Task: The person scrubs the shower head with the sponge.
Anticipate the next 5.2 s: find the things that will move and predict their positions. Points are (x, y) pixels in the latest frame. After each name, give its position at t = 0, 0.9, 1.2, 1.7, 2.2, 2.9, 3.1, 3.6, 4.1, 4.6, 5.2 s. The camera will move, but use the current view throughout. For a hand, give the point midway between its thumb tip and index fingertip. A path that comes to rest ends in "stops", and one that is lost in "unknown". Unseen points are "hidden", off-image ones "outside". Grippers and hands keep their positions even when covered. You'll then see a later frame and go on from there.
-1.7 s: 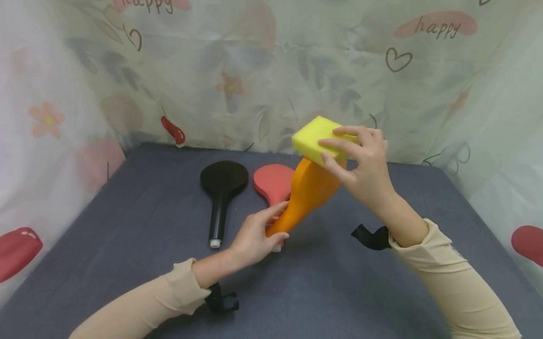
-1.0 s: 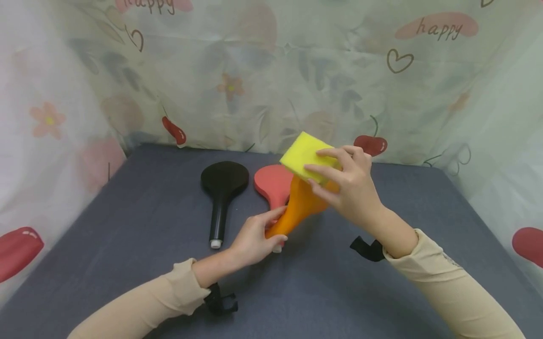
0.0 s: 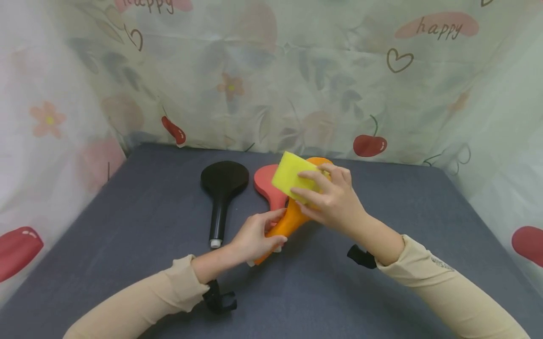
orange shower head: (295, 214) (297, 212) (298, 208) (293, 197) (291, 191) (290, 193) (292, 196) (296, 209) (298, 210) (301, 209) (301, 205)
yellow sponge: (297, 178) (302, 171) (330, 157) (324, 170) (339, 169) (335, 165) (332, 164) (309, 169) (308, 174) (315, 163) (318, 160)
left hand: (287, 221) (287, 223) (287, 222) (285, 213) (283, 208) (293, 214) (296, 222) (298, 229) (298, 226) (297, 225) (293, 219)
right hand: (295, 194) (303, 188) (326, 171) (327, 181) (340, 177) (335, 174) (332, 175) (313, 183) (308, 184) (310, 176) (313, 175)

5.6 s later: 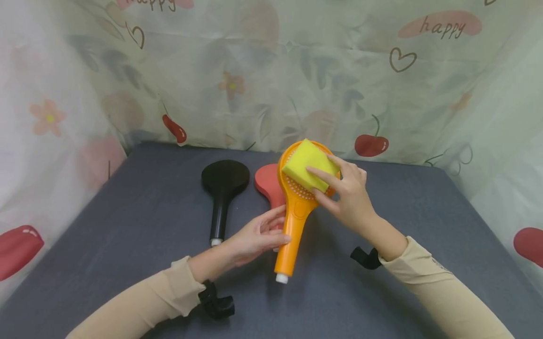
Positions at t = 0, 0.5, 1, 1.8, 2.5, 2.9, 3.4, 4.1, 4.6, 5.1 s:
orange shower head: (299, 204) (297, 203) (298, 200) (294, 195) (291, 192) (289, 194) (281, 185) (278, 190) stops
yellow sponge: (311, 167) (304, 176) (329, 157) (320, 169) (325, 175) (333, 169) (303, 196) (299, 202) stops
left hand: (292, 218) (291, 215) (291, 215) (288, 211) (286, 210) (286, 209) (282, 201) (270, 185) (270, 185) (265, 183)
right hand: (309, 182) (307, 191) (324, 172) (319, 182) (324, 188) (330, 182) (304, 207) (302, 216) stops

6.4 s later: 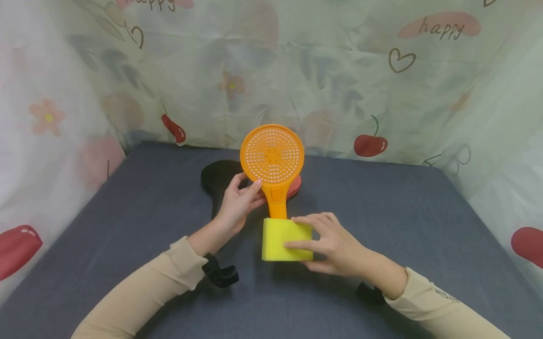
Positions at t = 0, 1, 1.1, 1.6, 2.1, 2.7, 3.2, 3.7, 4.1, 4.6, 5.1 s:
yellow sponge: (287, 240) (297, 213) (298, 210) (295, 218) (294, 223) (287, 246) (293, 224) (293, 225) (290, 236) (297, 215) (293, 229)
left hand: (259, 178) (260, 179) (260, 179) (266, 180) (276, 188) (275, 184) (274, 185) (275, 184) (273, 182) (273, 183) (274, 191)
right hand: (294, 250) (302, 229) (302, 225) (299, 231) (298, 234) (296, 253) (300, 237) (300, 238) (296, 248) (301, 230) (298, 243)

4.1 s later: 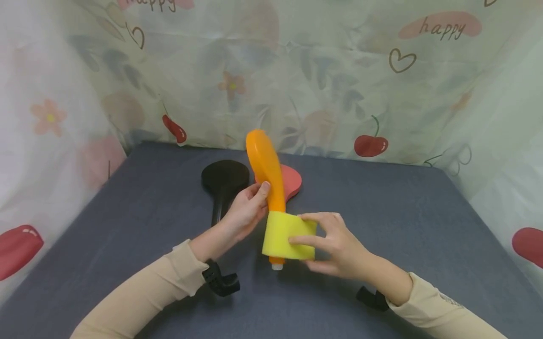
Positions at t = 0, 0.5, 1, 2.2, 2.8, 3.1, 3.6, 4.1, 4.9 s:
orange shower head: (273, 186) (274, 190) (277, 194) (276, 192) (276, 189) (275, 188) (278, 188) (270, 179) (265, 172)
yellow sponge: (289, 236) (296, 216) (292, 229) (287, 250) (297, 210) (292, 238) (305, 199) (297, 222) (295, 216)
left hand: (273, 182) (273, 183) (274, 191) (270, 187) (270, 188) (268, 184) (270, 185) (261, 176) (255, 169)
right hand: (295, 248) (301, 230) (298, 243) (294, 257) (301, 223) (298, 247) (307, 215) (303, 230) (298, 220)

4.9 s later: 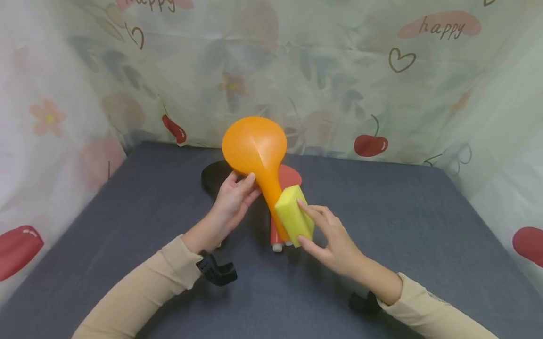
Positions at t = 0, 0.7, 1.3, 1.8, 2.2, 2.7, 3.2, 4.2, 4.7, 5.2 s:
orange shower head: (265, 172) (255, 165) (253, 164) (251, 165) (251, 166) (249, 163) (250, 161) (249, 157) (249, 155) (249, 152)
yellow sponge: (294, 216) (299, 216) (295, 214) (298, 214) (300, 213) (302, 215) (305, 211) (301, 218) (293, 230) (299, 220)
left hand: (255, 169) (244, 160) (241, 159) (240, 160) (240, 161) (238, 158) (237, 156) (237, 154) stops
right hand: (298, 220) (299, 222) (298, 225) (298, 226) (299, 222) (302, 221) (308, 210) (309, 204) (304, 211) (309, 206)

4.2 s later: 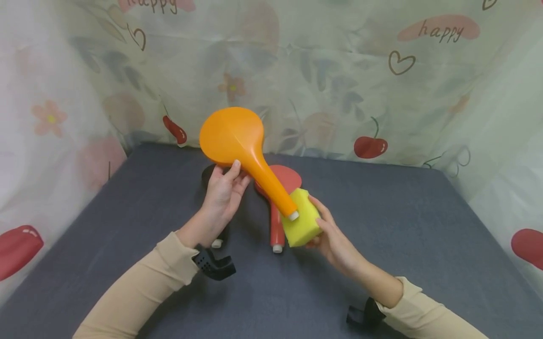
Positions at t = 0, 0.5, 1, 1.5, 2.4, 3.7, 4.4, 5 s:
orange shower head: (250, 158) (250, 156) (250, 153) (250, 151) (247, 151) (249, 154) (279, 181) (308, 194)
yellow sponge: (301, 218) (294, 231) (299, 221) (305, 218) (304, 214) (313, 209) (338, 190) (363, 183)
left hand: (238, 155) (239, 154) (240, 152) (240, 152) (237, 152) (239, 155) (267, 175) (299, 185)
right hand: (310, 205) (304, 212) (309, 207) (316, 205) (313, 204) (313, 208) (339, 189) (362, 184)

